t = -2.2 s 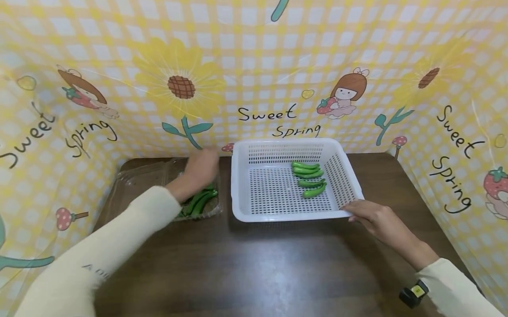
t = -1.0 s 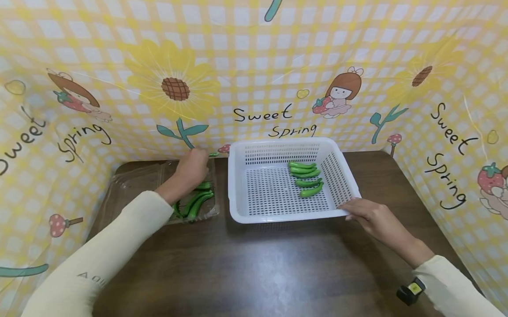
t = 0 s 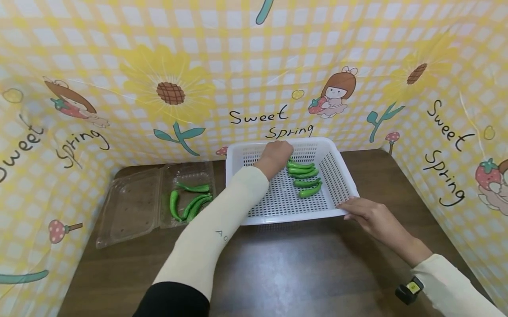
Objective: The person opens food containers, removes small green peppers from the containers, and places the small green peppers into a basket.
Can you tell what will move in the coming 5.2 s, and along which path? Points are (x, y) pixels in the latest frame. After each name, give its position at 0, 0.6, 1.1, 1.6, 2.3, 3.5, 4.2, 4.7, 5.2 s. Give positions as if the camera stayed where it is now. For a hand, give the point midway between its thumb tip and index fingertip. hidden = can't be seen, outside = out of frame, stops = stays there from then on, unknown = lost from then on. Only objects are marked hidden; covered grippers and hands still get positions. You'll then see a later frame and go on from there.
small green pepper: (194, 188) (194, 188) (194, 188) (194, 188) (194, 188) (227, 145) (278, 157) (281, 165) (283, 172)
left hand: (275, 159) (272, 164) (269, 168) (264, 159) (191, 179) (221, 148) (268, 156) (274, 165) (269, 170)

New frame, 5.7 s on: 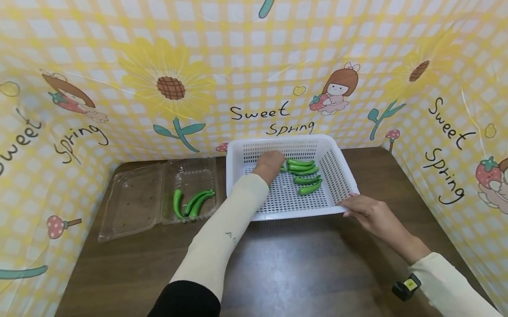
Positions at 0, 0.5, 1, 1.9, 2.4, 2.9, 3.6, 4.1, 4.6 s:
small green pepper: (193, 200) (193, 200) (193, 200) (200, 185) (225, 148) (255, 160) (290, 175) (282, 177) (275, 180)
left hand: (269, 166) (221, 168) (187, 196) (187, 190) (210, 154) (263, 164) (276, 175) (274, 178) unknown

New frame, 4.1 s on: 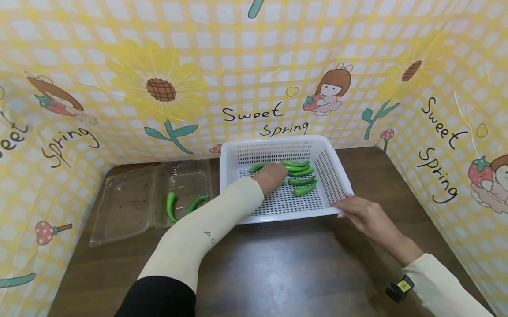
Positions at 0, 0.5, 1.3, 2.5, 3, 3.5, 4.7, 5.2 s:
small green pepper: (194, 203) (196, 202) (198, 201) (236, 153) (264, 168) (290, 181) (283, 187) (270, 186)

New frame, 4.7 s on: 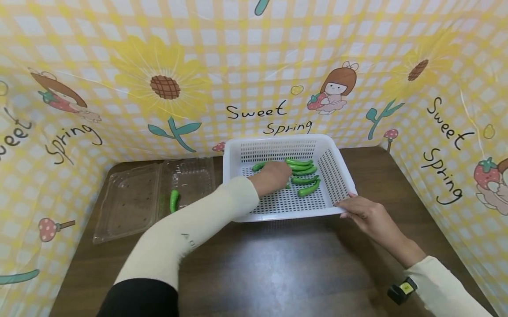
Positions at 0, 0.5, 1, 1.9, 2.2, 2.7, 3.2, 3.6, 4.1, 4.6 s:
small green pepper: (286, 186) (273, 185) (273, 185) (273, 185) (273, 185) (273, 185) (273, 185) hidden hidden hidden
small green pepper: (174, 201) (174, 201) (172, 212) (198, 191) (205, 168) (263, 159) (297, 166) (301, 181) (293, 191) hidden
left hand: (273, 179) (196, 173) (171, 190) (184, 193) (192, 171) (245, 164) (278, 169) (285, 182) (283, 190) (284, 190)

